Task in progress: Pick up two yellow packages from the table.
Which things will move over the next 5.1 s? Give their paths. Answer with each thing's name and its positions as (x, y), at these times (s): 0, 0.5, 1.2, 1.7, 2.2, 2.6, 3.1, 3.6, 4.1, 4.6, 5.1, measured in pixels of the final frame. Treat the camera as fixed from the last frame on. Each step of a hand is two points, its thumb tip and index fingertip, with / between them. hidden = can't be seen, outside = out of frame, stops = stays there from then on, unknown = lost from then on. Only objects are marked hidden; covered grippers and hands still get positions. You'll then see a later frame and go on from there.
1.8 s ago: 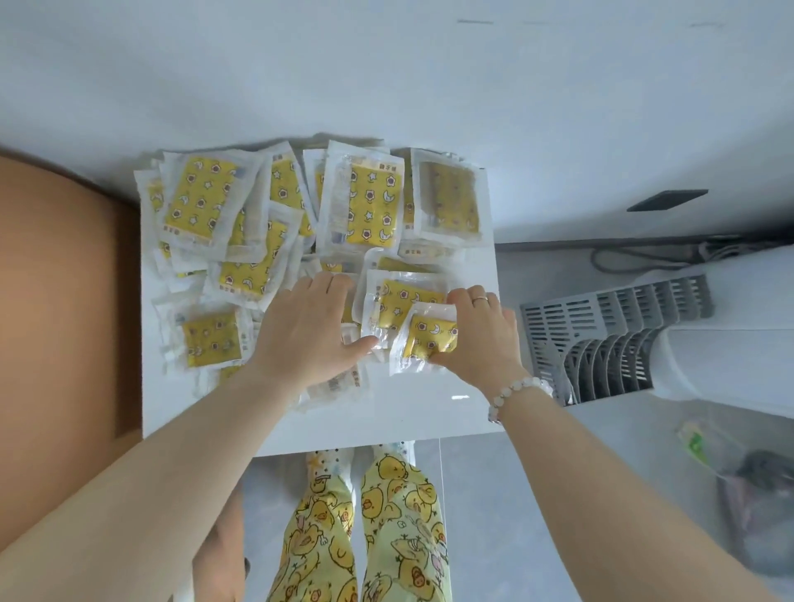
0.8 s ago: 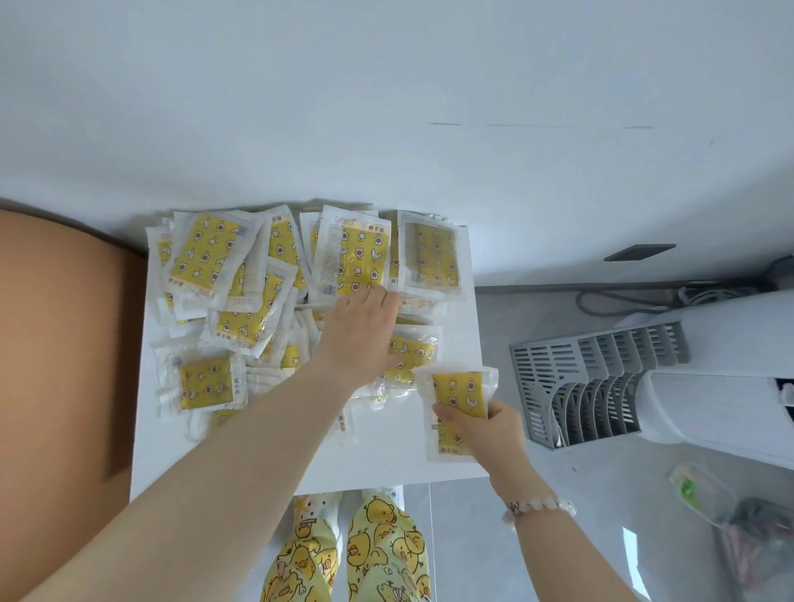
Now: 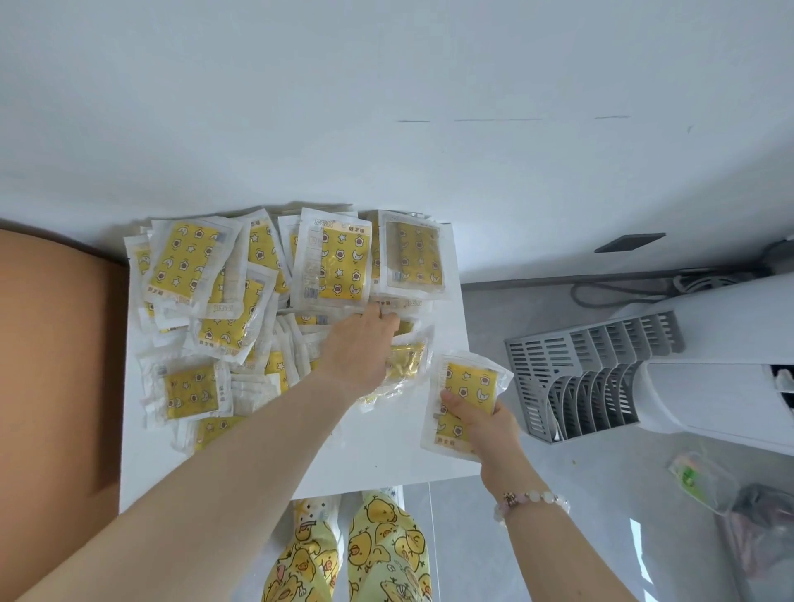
stack of yellow packages: (465, 405) (442, 380) (442, 395) (454, 393) (444, 385) (411, 423) (443, 414) (474, 420) (466, 405) (447, 375) (434, 304)
stack of yellow packages: hidden hidden hidden hidden hidden hidden hidden hidden (408, 373) (408, 364) (356, 294)
left hand: (385, 347)/(388, 329) (407, 359)/(377, 355) (380, 335)/(355, 303) (369, 327)/(388, 312) (384, 383)/(415, 335) (397, 387)/(438, 348) (391, 344)/(381, 313) (389, 364)/(373, 338) (412, 396)/(405, 369) (419, 382)/(400, 359) (383, 311)/(371, 287)
right hand: (438, 394)/(451, 394) (456, 343)/(405, 350) (433, 379)/(423, 381) (444, 379)/(438, 382) (433, 380)/(425, 379) (416, 383)/(393, 395) (429, 415)/(417, 408) (457, 411)/(450, 412) (440, 398)/(430, 397) (450, 333)/(405, 340) (415, 288)/(398, 282)

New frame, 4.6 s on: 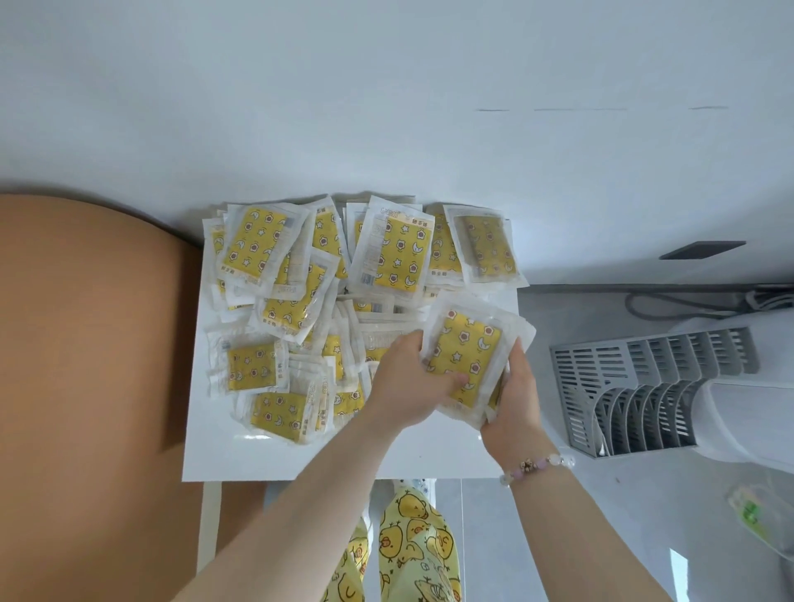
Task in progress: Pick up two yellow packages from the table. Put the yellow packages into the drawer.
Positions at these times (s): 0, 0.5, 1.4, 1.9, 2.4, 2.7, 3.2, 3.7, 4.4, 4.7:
stack of yellow packages: (502, 370) (495, 297) hidden hidden hidden hidden hidden hidden hidden hidden
stack of yellow packages: (464, 355) (419, 281) hidden hidden hidden hidden hidden hidden hidden hidden
left hand: (475, 374)/(455, 350) (446, 299)/(433, 276) unknown
right hand: (509, 328)/(461, 332) (478, 279)/(459, 272) unknown

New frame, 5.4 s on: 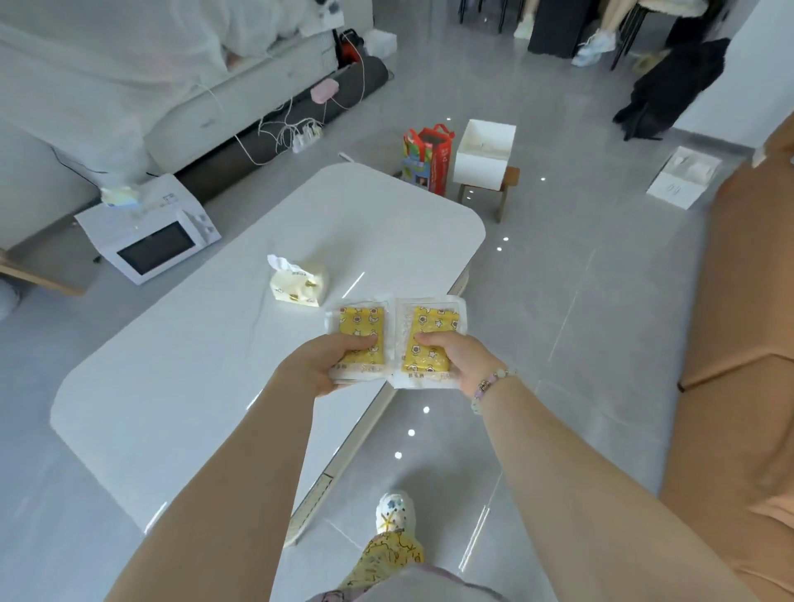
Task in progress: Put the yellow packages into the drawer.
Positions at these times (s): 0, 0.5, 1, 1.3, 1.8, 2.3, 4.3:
stack of yellow packages: (429, 340) (381, 291) (340, 312) (331, 343) (338, 354) stops
stack of yellow packages: (361, 338) (322, 307) (300, 343) (305, 370) (317, 380) stops
left hand: (380, 344)/(378, 340) (336, 305)/(335, 305) (315, 330)/(310, 345) (314, 364)/(305, 371) (322, 376)/(309, 389) (311, 372)/(293, 383) unknown
right hand: (411, 339)/(415, 338) (366, 290)/(369, 292) (328, 317)/(334, 317) (320, 350)/(332, 351) (331, 361)/(340, 350) (353, 332)/(361, 329) unknown

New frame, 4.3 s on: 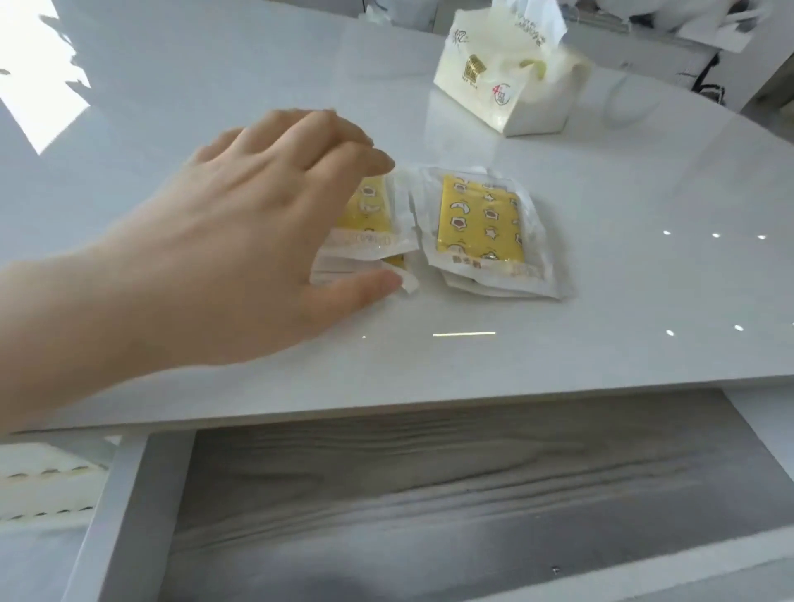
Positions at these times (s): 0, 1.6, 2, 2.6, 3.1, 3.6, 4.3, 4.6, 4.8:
stack of yellow packages: (484, 228) (503, 241) (516, 230) (539, 209) outside outside (399, 558) (393, 553) (397, 564)
stack of yellow packages: (366, 217) (368, 227) (388, 225) (398, 203) (325, 563) (272, 525) (248, 522) (254, 518) (246, 518)

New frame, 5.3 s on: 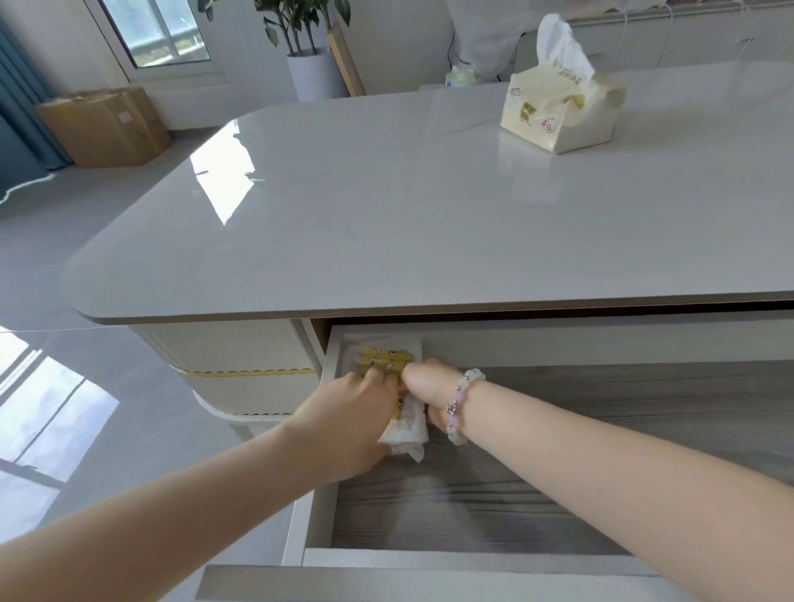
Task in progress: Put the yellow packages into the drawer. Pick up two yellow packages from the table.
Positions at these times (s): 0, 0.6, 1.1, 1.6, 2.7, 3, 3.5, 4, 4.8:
stack of yellow packages: (387, 382) (383, 393) (384, 390) (399, 400) hidden hidden hidden hidden hidden
left hand: (400, 431)/(398, 382) (384, 427)/(398, 392) (390, 419)/(417, 386) (399, 430)/(400, 362) (365, 83)/(360, 94) unknown
right hand: (403, 381)/(402, 382) (410, 400)/(418, 390) (412, 444)/(418, 395) (380, 437)/(397, 371) (476, 50)/(482, 85) unknown

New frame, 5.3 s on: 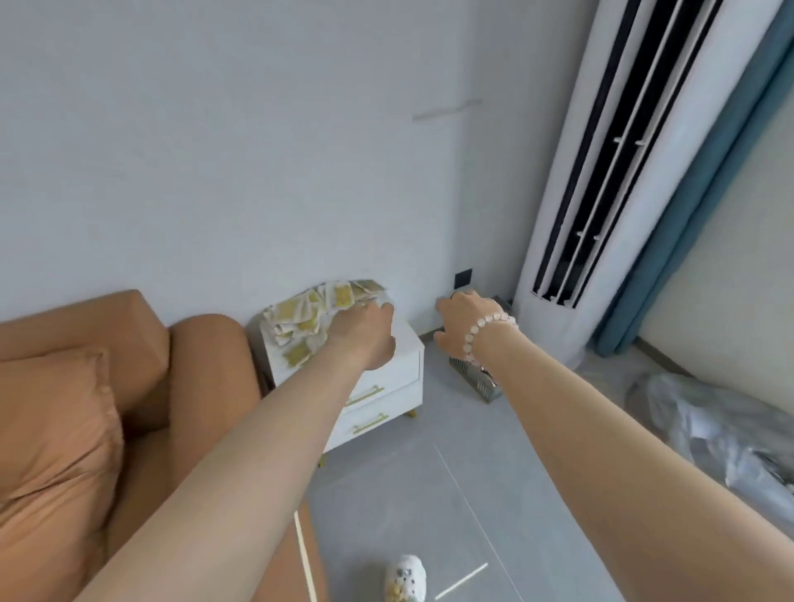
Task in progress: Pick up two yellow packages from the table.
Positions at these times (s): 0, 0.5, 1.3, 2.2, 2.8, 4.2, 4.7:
yellow patterned package: hidden hidden hidden (311, 357) (311, 352) (337, 310) (346, 313)
left hand: (390, 327)/(385, 308) (336, 258)/(336, 249) (331, 256)/(324, 252) (307, 347)/(304, 373) (319, 345)/(318, 353) (321, 310)/(317, 321) (287, 347)/(290, 361)
right hand: (444, 322)/(442, 305) (386, 253)/(384, 244) (367, 246)/(365, 244) (348, 320)/(348, 319) (353, 322)/(354, 320) (335, 312)/(335, 309) (344, 315)/(344, 313)

